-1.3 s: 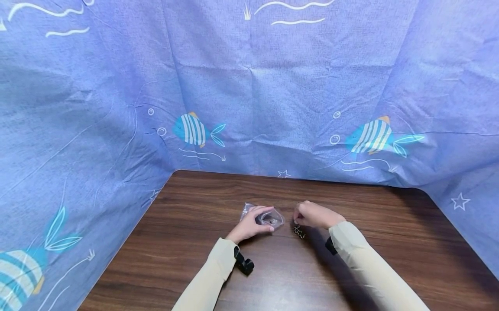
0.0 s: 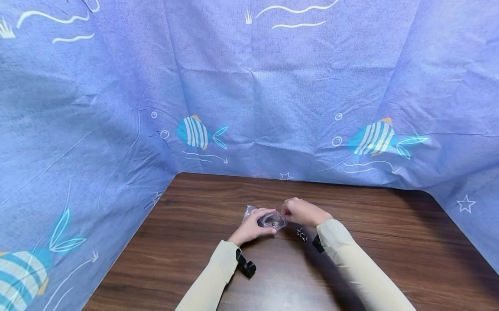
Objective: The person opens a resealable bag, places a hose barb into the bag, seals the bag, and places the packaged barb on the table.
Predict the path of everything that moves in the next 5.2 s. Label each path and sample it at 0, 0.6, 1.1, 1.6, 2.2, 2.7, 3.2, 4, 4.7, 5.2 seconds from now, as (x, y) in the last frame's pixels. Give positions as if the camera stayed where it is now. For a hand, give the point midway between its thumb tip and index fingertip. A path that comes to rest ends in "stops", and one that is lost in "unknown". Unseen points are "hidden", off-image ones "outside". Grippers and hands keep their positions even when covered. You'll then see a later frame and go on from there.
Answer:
right hand: (284, 220) (285, 220) (298, 224) (304, 227) (306, 231) (305, 231) stops

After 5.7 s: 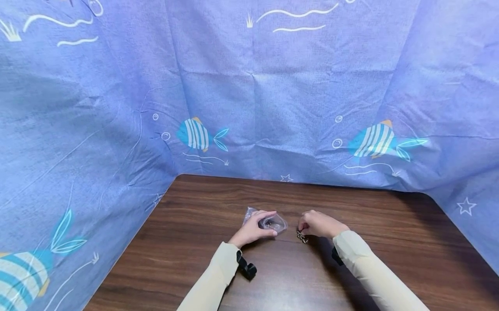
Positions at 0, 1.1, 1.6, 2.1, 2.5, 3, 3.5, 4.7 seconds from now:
small metal hose barb: hidden (298, 230) (298, 229) (295, 225) (287, 220) (281, 216) (279, 217) hidden
right hand: (303, 235) (303, 234) (302, 231) (297, 226) (289, 222) (281, 220) (281, 222) (301, 234)

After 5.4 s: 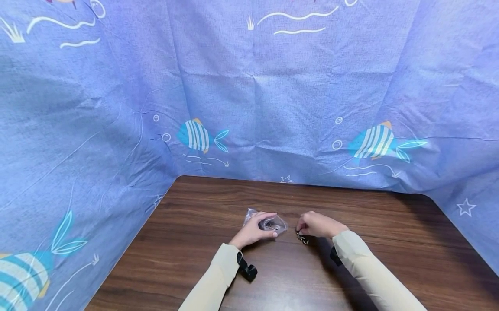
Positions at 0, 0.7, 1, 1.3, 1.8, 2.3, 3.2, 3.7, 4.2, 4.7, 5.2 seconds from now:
small metal hose barb: hidden (296, 232) (296, 232) (297, 232) (296, 230) (293, 227) (281, 219) (279, 219) hidden hidden hidden
right hand: (301, 235) (301, 235) (301, 235) (304, 234) (301, 232) (297, 228) (284, 222) (281, 222) (280, 221) (292, 227) (306, 236)

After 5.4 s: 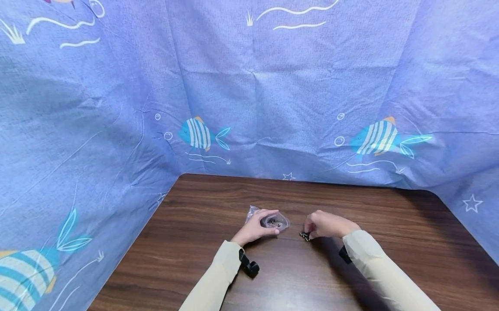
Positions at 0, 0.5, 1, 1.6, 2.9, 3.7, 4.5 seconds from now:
small metal hose barb: hidden hidden hidden (307, 234) (290, 219) (282, 216) hidden
right hand: (310, 239) (313, 242) (312, 241) (311, 238) (291, 222) (283, 221) (285, 223)

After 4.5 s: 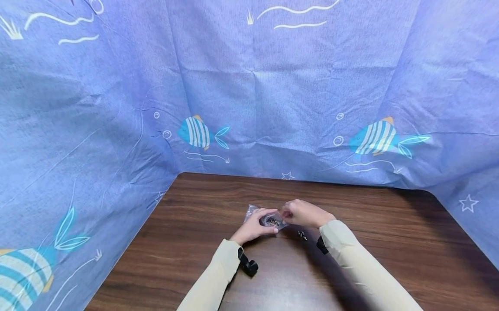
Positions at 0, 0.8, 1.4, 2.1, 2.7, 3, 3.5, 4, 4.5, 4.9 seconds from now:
small metal hose barb: hidden hidden hidden hidden (301, 231) (299, 228) (290, 221) (284, 215) (279, 215) hidden
right hand: (284, 222) (301, 230) (304, 236) (306, 238) (305, 234) (301, 228) (293, 221) (286, 218) (281, 218) (279, 218)

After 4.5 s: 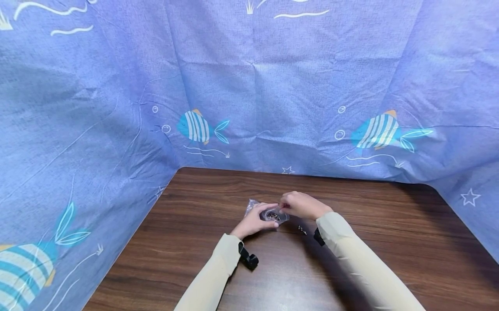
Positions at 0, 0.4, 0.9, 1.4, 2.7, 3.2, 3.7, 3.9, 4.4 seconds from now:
small metal hose barb: hidden hidden hidden hidden (297, 228) (297, 227) (294, 223) (291, 220) (286, 215)
right hand: (282, 213) (279, 213) (286, 218) (298, 224) (300, 231) (300, 230) (297, 225) (294, 222) (287, 216)

